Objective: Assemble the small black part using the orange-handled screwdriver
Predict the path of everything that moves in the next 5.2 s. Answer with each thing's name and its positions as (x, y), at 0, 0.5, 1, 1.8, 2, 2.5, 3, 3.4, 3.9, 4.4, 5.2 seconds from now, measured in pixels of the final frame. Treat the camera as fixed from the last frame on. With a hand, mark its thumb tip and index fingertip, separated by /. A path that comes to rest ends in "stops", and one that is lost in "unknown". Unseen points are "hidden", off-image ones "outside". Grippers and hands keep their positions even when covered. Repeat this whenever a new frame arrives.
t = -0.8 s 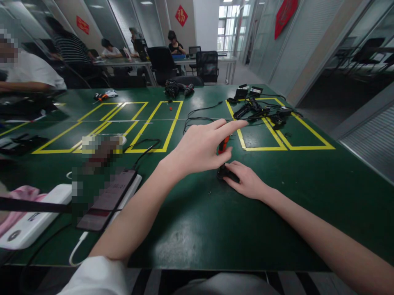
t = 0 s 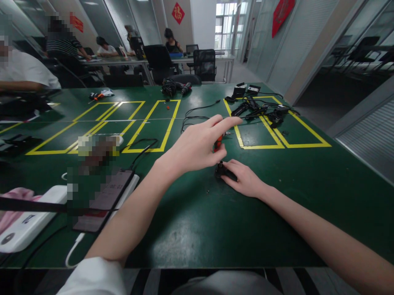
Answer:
orange-handled screwdriver: (219, 144) (216, 143) (195, 154) (195, 166) (195, 166) (195, 167) (195, 167) (195, 166) (204, 148) (196, 167) (195, 167)
small black plastic housing: (221, 170) (221, 170) (222, 168) (237, 177) (249, 171) (189, 186) (189, 186) (189, 186) (189, 186) (189, 186) (266, 164)
metal shaft with round base: (231, 175) (231, 175) (231, 173) (249, 171) (263, 167) (256, 156) (242, 153) (227, 160) (227, 162) (227, 162) (271, 154)
left hand: (223, 145)/(241, 122) (221, 142)/(234, 118) (201, 142)/(201, 138) (208, 151)/(208, 147) stops
right hand: (223, 177)/(217, 169) (223, 177)/(218, 169) (221, 177)/(218, 168) (248, 167)/(246, 167) (263, 159)/(262, 163) (255, 146)/(256, 152) (237, 161)/(238, 147) (227, 169)/(227, 146) (187, 185)/(181, 184) (231, 180)/(234, 171) (261, 169)/(259, 165)

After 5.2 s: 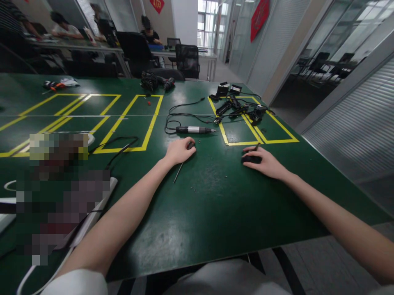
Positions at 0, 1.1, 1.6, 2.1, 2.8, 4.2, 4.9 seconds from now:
small black plastic housing: (249, 159) (290, 163) (290, 163) (306, 156) (326, 146) (303, 157) (301, 157)
metal shaft with round base: (252, 149) (303, 159) (303, 159) (303, 159) (303, 159) (296, 161) hidden
right hand: (244, 164)/(242, 160) (187, 200)/(184, 196) (243, 177)/(236, 178) (284, 169)/(279, 166) (320, 147)/(326, 140) (295, 159)/(300, 152) (281, 166)/(282, 167)

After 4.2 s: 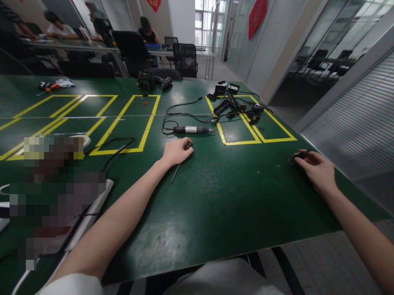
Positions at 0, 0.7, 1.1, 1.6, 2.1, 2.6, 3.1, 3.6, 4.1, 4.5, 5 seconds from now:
right hand: (293, 158)/(299, 151) (279, 165)/(280, 167) (282, 166)/(282, 167) (294, 163)/(299, 159) (303, 159)/(304, 157) (299, 161)/(298, 160) (297, 159)/(304, 157) (296, 158)/(312, 151) (293, 159)/(312, 146) (278, 169)/(275, 166) (280, 168)/(278, 167)

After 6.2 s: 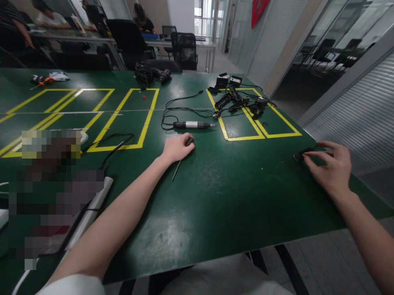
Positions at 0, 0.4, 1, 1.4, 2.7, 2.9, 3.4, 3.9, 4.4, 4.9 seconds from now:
orange-handled screwdriver: (179, 162) (180, 163) (179, 162) (179, 163) (179, 163) (180, 163) (179, 163) (180, 163) (189, 169) (190, 170)
left hand: (192, 144)/(192, 140) (193, 144)/(192, 141) (192, 144)/(192, 141) (192, 144)/(192, 140) (192, 144)/(192, 141) (192, 144)/(192, 141) (192, 144)/(192, 141) (192, 144)/(193, 141) (203, 151)/(204, 147) (205, 153)/(207, 149)
right hand: (303, 156)/(306, 155) (303, 157)/(303, 155) (298, 152)/(312, 144) (296, 154)/(306, 145) (283, 164)/(284, 161) (291, 161)/(287, 157) (309, 154)/(310, 151) (305, 156)/(309, 154) (304, 159)/(305, 155) (304, 157)/(309, 150)

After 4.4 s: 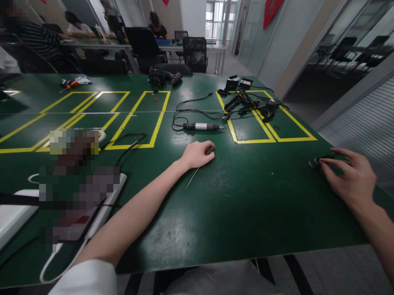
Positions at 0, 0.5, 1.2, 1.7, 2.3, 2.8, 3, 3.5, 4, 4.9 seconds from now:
orange-handled screwdriver: (198, 170) (198, 171) (198, 171) (198, 172) (203, 161) (198, 148) (226, 145) (244, 122) (229, 136) (234, 136)
small black plastic housing: (318, 163) (318, 162) (320, 161) (304, 185) (218, 156) (217, 158) (217, 156) (218, 156) (215, 160) (215, 161)
metal shaft with round base: (312, 165) (312, 165) (313, 164) (296, 189) (217, 160) (216, 162) (216, 160) (217, 161) (215, 165) (215, 166)
left hand: (211, 153)/(213, 149) (214, 155)/(216, 150) (214, 155)/(216, 150) (214, 155)/(216, 150) (210, 148)/(211, 146) (208, 132)/(208, 130) (235, 127)/(226, 113) (216, 155)/(225, 144) (217, 169)/(212, 160) (213, 167)/(217, 160)
right hand: (320, 165)/(321, 162) (320, 163)/(325, 155) (315, 162)/(330, 152) (303, 189)/(306, 177) (216, 164)/(214, 152) (216, 164)/(215, 146) (226, 153)/(223, 139) (236, 131)/(234, 119) (224, 144)/(221, 129) (224, 143)/(223, 138)

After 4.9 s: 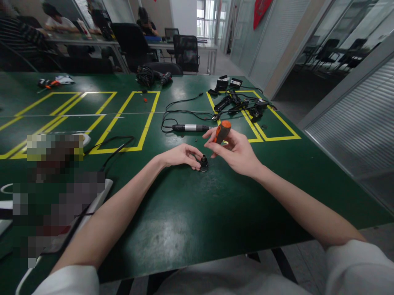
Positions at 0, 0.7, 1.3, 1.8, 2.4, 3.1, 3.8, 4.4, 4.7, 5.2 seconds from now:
orange-handled screwdriver: (217, 139) (214, 142) (217, 150) (218, 149) (221, 150) (225, 147) (228, 144) (226, 145) (225, 145) (226, 149)
small black plastic housing: (204, 162) (204, 166) (210, 168) stops
metal shaft with round base: (203, 167) (204, 170) (210, 173) stops
left hand: (201, 168)/(205, 162) (202, 174)/(203, 165) (208, 177)/(206, 168) (207, 177)/(209, 168) (207, 176)/(210, 168) (208, 176)/(210, 163) (209, 175)/(208, 167) (209, 175)/(210, 166) stops
right hand: (207, 147)/(208, 141) (209, 150)/(209, 142) (226, 131)/(219, 141) (225, 132)/(216, 143) (231, 128)/(219, 144) (235, 123)/(220, 144) (218, 153)/(220, 147) (216, 156)/(218, 149) (213, 156)/(218, 154) (217, 158)/(218, 154)

